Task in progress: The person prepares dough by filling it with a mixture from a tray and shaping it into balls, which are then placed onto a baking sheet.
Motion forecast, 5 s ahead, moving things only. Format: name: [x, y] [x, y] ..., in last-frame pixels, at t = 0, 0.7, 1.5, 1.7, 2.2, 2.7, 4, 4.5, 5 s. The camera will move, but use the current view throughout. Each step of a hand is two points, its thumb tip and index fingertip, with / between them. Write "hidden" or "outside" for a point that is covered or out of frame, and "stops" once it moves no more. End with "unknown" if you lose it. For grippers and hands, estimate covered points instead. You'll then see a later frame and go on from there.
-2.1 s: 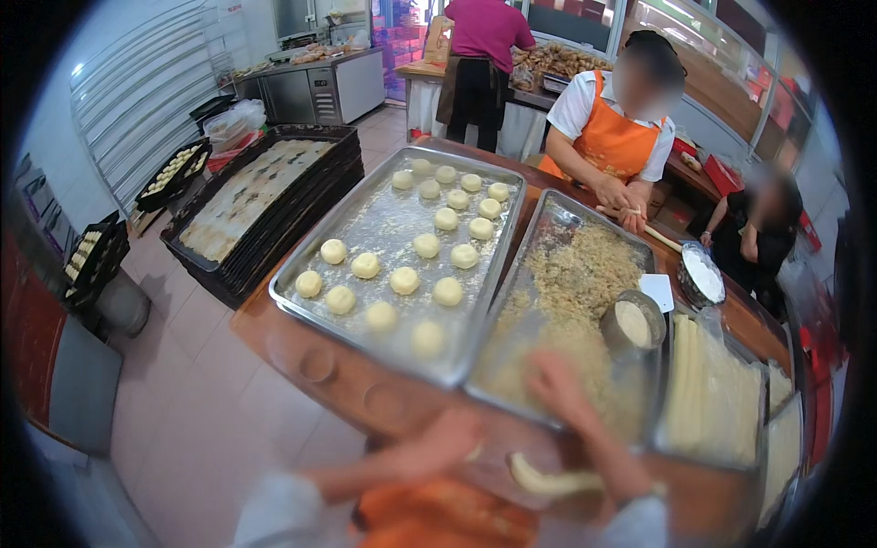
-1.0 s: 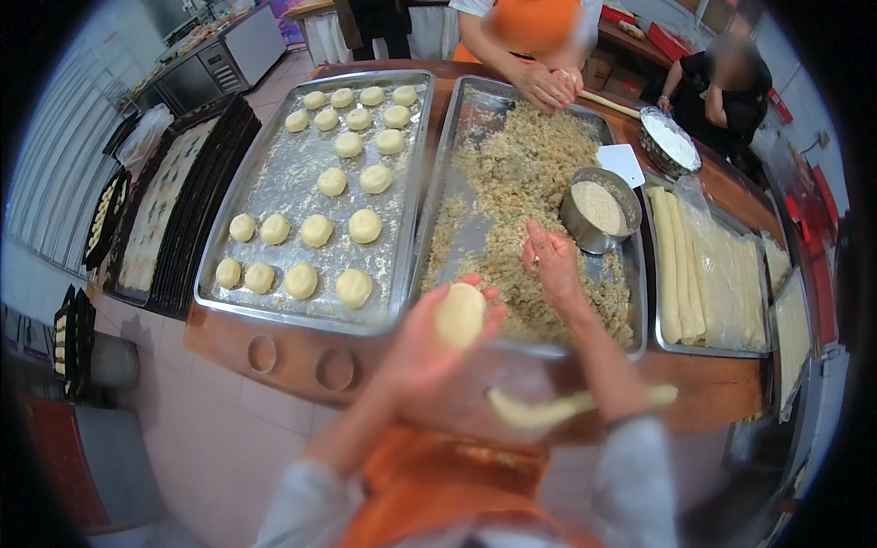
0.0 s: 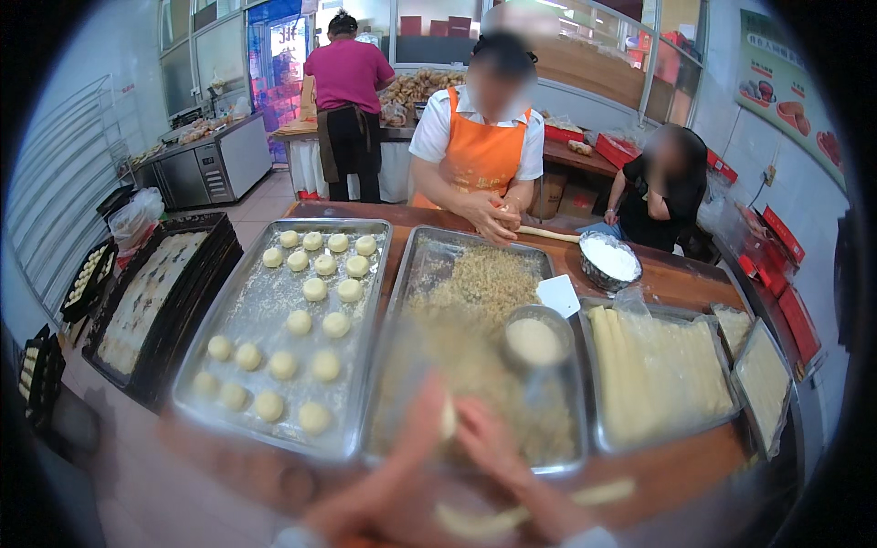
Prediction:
round dough piece: [447, 418] [442, 413] [443, 421] [437, 432] [432, 452] hidden [393, 507] [396, 505] [398, 513]
left hand: [433, 388]/[439, 375] [431, 395]/[438, 390] [414, 399]/[438, 393] [414, 410]/[437, 404] [406, 424]/[437, 421] [418, 490]/[435, 469] [401, 513]/[406, 498] [416, 532]/[409, 492] [388, 525]/[404, 491]
right hand: [455, 426]/[452, 402] [448, 427]/[446, 408] [436, 411]/[439, 393] [428, 420]/[432, 403] [418, 477]/[431, 420] [404, 497]/[383, 464] [377, 513]/[395, 492] [388, 515]/[373, 484] [391, 493]/[364, 495]

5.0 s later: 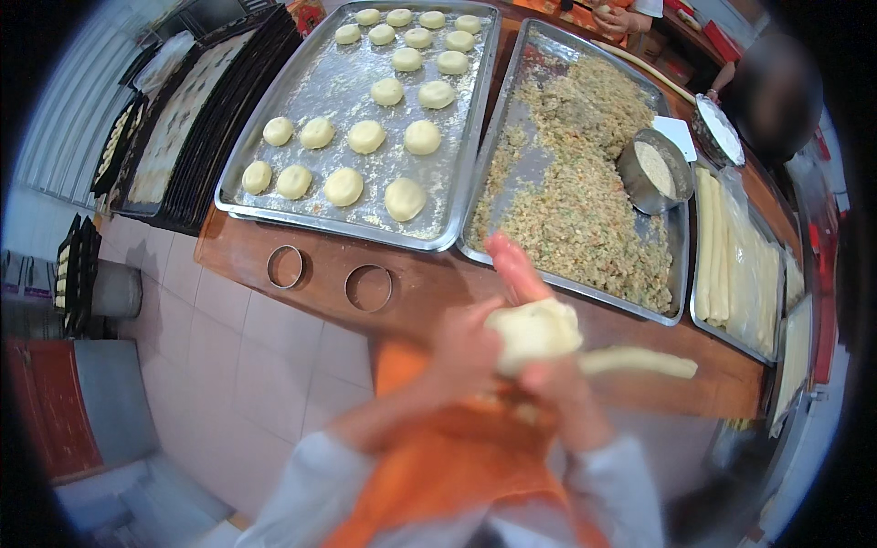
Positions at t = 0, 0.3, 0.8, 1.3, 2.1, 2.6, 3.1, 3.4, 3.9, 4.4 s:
round dough piece: [529, 334] [532, 338] [521, 325] [510, 337] [494, 344] [482, 313] [485, 313] [482, 326] [482, 320] [450, 298]
left hand: [513, 352]/[520, 303] [534, 370]/[533, 299] [515, 372]/[523, 310] [509, 359]/[504, 305] [476, 350]/[491, 332] [457, 303]/[473, 275] [455, 297]/[479, 283] [464, 309]/[478, 300] [487, 329]/[490, 297] [452, 319]/[454, 277]
right hand: [542, 304]/[497, 305] [557, 315]/[510, 310] [526, 299]/[496, 310] [510, 305]/[483, 304] [502, 312]/[466, 312] [506, 319]/[499, 291] [519, 317]/[515, 300] [512, 333]/[512, 316] [515, 343]/[515, 339] [592, 316]/[611, 320]

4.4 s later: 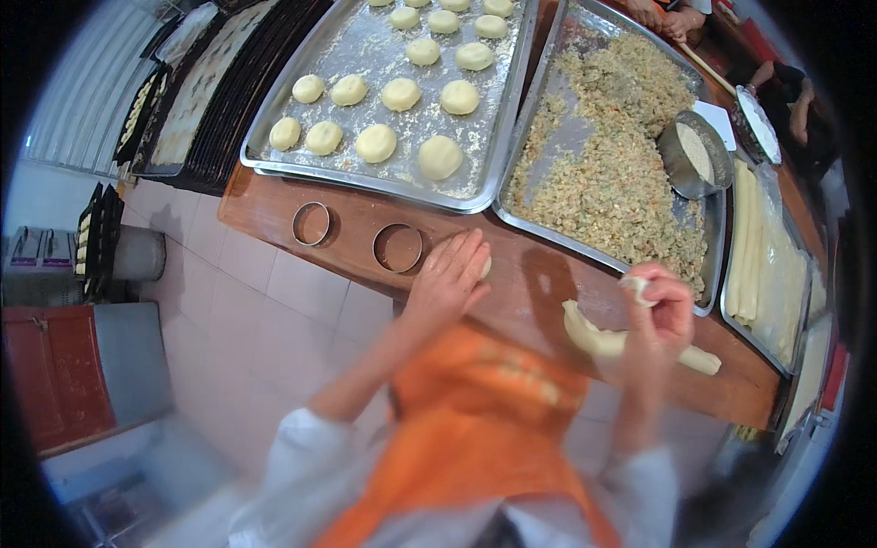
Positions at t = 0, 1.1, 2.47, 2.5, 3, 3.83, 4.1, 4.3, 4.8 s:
long dough log: [617, 344] [617, 344] [653, 342] [653, 344] [652, 343] [661, 353] [643, 361] stops
round dough piece: [482, 264] [456, 193] [374, 53] stops
left hand: [482, 286]/[488, 243] [465, 212]/[444, 164] [569, 324]/[576, 310] [575, 326]/[582, 312] [589, 320]/[590, 294] [589, 299]/[599, 288] [520, 309]/[534, 272] [536, 323]/[548, 274] [545, 324]/[552, 272]
right hand: [629, 295]/[647, 301] [612, 279]/[627, 277] [599, 347]/[610, 317] [593, 354]/[605, 324] [596, 337]/[609, 308] [607, 360]/[618, 340] [632, 316]/[647, 284] [597, 238]/[596, 196] [589, 205]/[584, 192]

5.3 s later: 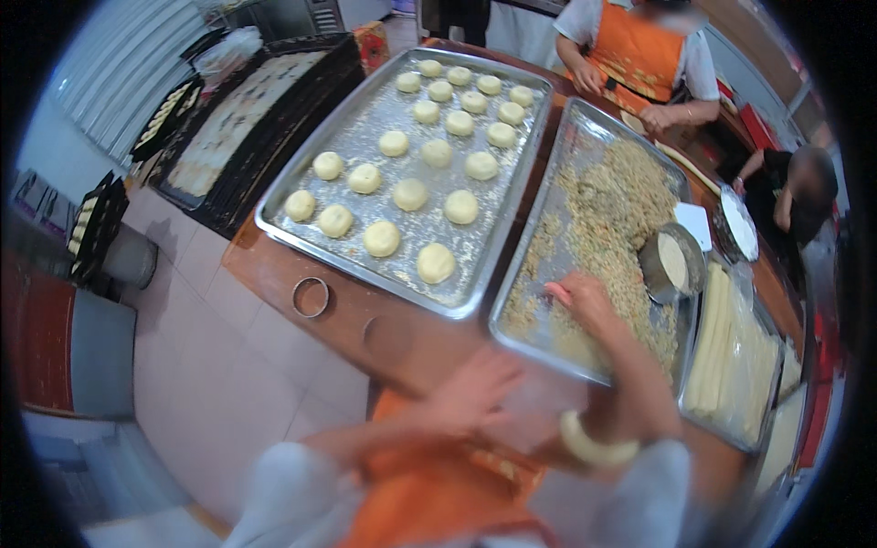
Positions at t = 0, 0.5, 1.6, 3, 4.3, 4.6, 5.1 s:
round dough piece: hidden [490, 399] [537, 311] [568, 300] [572, 322] [567, 337] [555, 402]
left hand: [509, 414]/[518, 374] [480, 404]/[492, 385] [520, 271]/[558, 277] [558, 262]/[577, 271] [560, 293]/[580, 295] [558, 289]/[577, 303] [565, 375]/[585, 356]
right hand: [553, 287]/[560, 290] [579, 322]/[577, 299] [607, 274]/[592, 284] [575, 326]/[587, 302] [559, 324]/[580, 284] [546, 364]/[574, 297] [543, 385]/[543, 343]

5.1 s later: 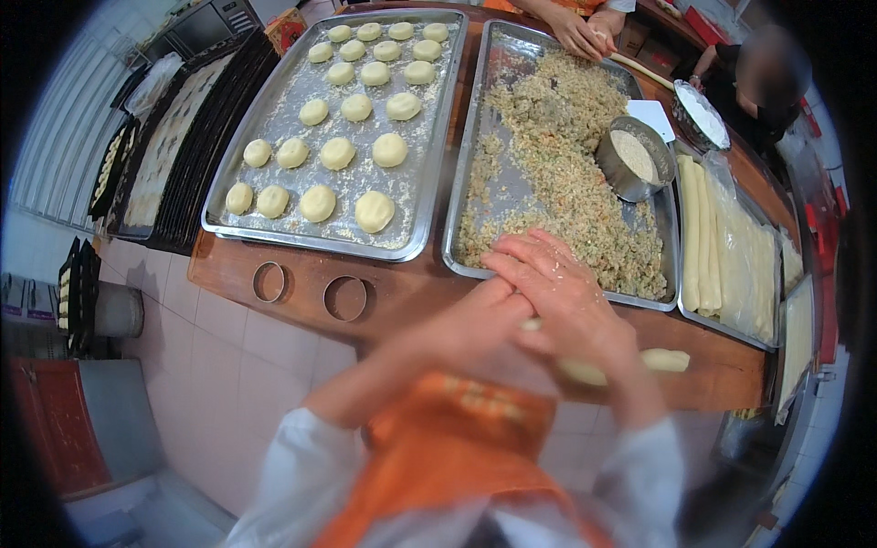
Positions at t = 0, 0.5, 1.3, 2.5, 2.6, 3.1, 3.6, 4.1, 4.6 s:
round dough piece: [529, 325] [516, 302] [500, 319] [494, 327] [495, 327] [492, 327] [478, 327] [468, 309] [471, 316]
left hand: [533, 293]/[552, 268] [509, 306]/[514, 271] [492, 314]/[503, 297] [495, 321]/[494, 292] [503, 338]/[492, 292] [485, 334]/[483, 297] [463, 330]/[482, 320] [451, 307]/[462, 275] [458, 298]/[480, 287]
right hand: [511, 309]/[496, 261] [512, 296]/[515, 280] [499, 305]/[513, 284] [507, 295]/[474, 302] [509, 295]/[478, 299] [504, 290]/[468, 306] [483, 293]/[447, 299] [481, 307]/[479, 276] [500, 320]/[497, 306]

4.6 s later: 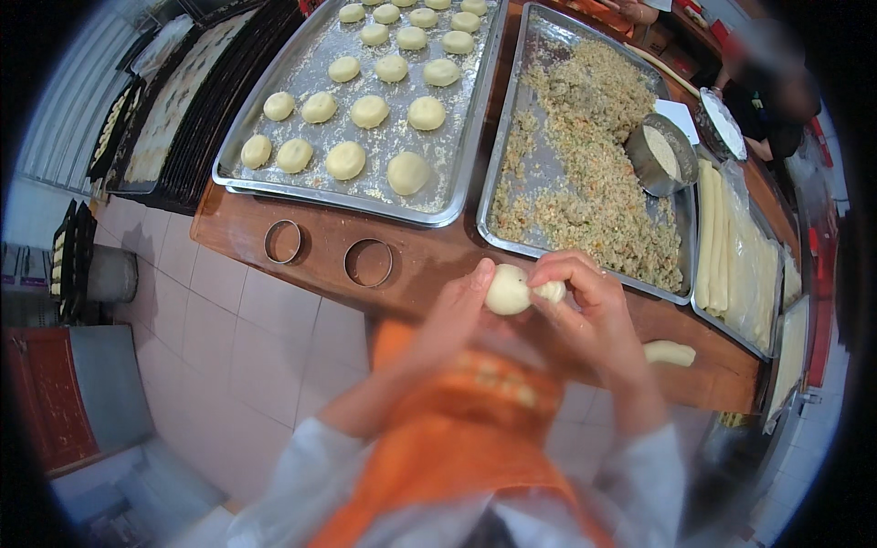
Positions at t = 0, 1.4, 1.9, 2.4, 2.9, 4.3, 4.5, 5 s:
long dough log: [654, 352] [654, 352] [654, 352] [654, 352] [654, 352] [651, 354] [639, 357] [636, 330]
round dough piece: [507, 289] [459, 275] [452, 278] [473, 309] [303, 73] stops
left hand: [494, 270]/[511, 261] [453, 292]/[461, 251] [451, 321]/[462, 278] [474, 320]/[472, 296] [313, 69]/[297, 63] [569, 332]/[581, 314] [562, 344]/[570, 324] [496, 272]/[502, 250]
right hand: [540, 294]/[538, 280] [576, 307]/[589, 295] [559, 311]/[566, 299] [519, 298]/[519, 275] [515, 292]/[517, 288] [605, 378]/[604, 367] [672, 365]/[687, 346] [691, 389]/[706, 373]

